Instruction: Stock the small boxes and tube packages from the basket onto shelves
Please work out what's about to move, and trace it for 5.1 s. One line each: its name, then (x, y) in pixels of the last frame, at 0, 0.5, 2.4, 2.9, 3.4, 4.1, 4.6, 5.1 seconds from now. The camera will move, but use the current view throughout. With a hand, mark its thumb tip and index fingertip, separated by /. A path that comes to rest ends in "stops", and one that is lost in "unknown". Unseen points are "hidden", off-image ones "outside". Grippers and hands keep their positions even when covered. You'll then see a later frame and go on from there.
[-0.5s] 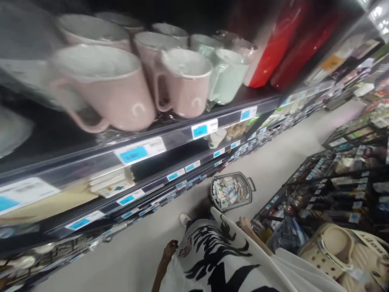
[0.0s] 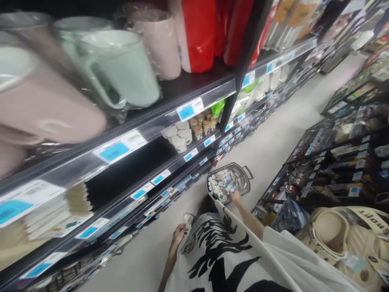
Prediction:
small flat pack with green clover: hidden hidden hidden (187, 221) (171, 229) (176, 237) (176, 240) (178, 232)
left hand: (188, 227)/(187, 227) (205, 216)/(206, 216) unknown

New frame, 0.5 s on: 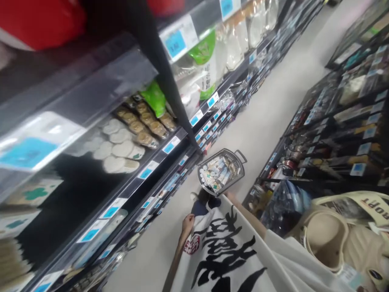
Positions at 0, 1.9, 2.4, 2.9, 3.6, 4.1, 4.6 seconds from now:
small flat pack with green clover: hidden hidden (166, 239) (145, 257) (145, 271) (148, 271) (147, 265)

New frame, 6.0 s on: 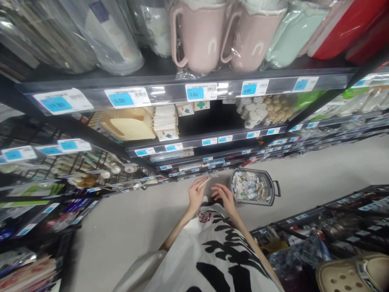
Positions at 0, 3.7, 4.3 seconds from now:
small flat pack with green clover: (204, 182) (229, 109) (229, 109)
left hand: (205, 183)/(207, 180) (218, 212)/(216, 213) (224, 164)/(223, 167)
right hand: (219, 189)/(215, 187) (227, 217)/(224, 213) (233, 205)/(230, 204)

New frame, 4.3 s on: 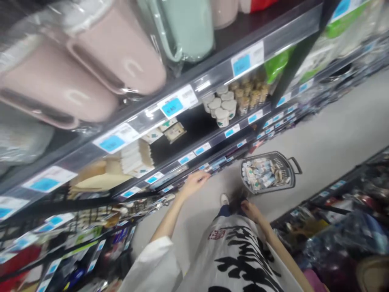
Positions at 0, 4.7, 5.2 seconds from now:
right hand: (242, 207)/(240, 205) (261, 176)/(262, 181) unknown

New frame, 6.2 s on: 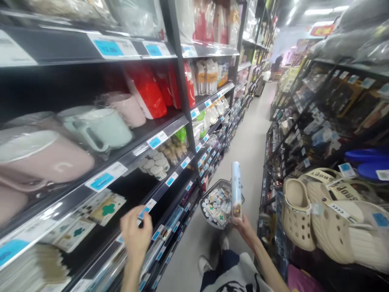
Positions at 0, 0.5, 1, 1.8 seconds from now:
light blue and white tube package: (236, 189) (197, 217) (202, 282) (187, 289)
left hand: (150, 215)/(148, 209) (211, 277)/(193, 254) outside outside
right hand: (233, 217)/(232, 209) (219, 239)/(211, 232) (229, 252)/(216, 237) (213, 250)/(206, 239)

